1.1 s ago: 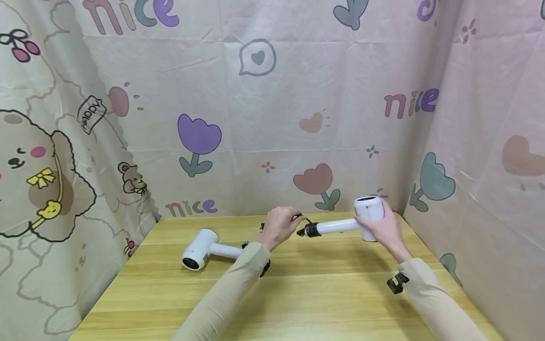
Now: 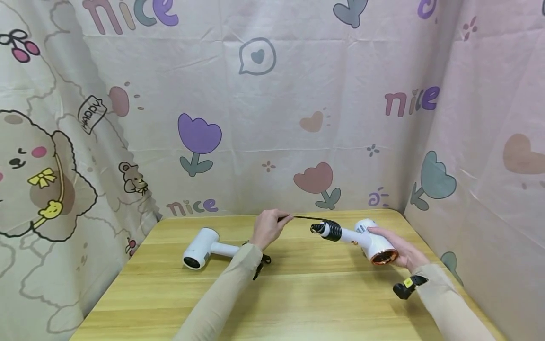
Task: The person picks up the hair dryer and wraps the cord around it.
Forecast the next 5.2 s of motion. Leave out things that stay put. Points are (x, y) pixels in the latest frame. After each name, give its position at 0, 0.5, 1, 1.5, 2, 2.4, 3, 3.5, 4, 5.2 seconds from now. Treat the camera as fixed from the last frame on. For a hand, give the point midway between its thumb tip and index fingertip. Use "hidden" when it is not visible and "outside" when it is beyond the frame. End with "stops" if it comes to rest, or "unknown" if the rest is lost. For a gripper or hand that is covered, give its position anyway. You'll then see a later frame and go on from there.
white hair dryer with black cord: (362, 240) (352, 230) (354, 229) (354, 227) (344, 232) (337, 236) (338, 233) (340, 240) (340, 250) (344, 247)
left hand: (289, 219) (299, 237) (305, 240) (305, 235) (297, 222) (288, 213) (302, 226) (308, 236) (309, 247) (316, 249)
right hand: (365, 235) (357, 230) (361, 227) (368, 219) (353, 219) (345, 220) (345, 218) (346, 225) (344, 237) (349, 238)

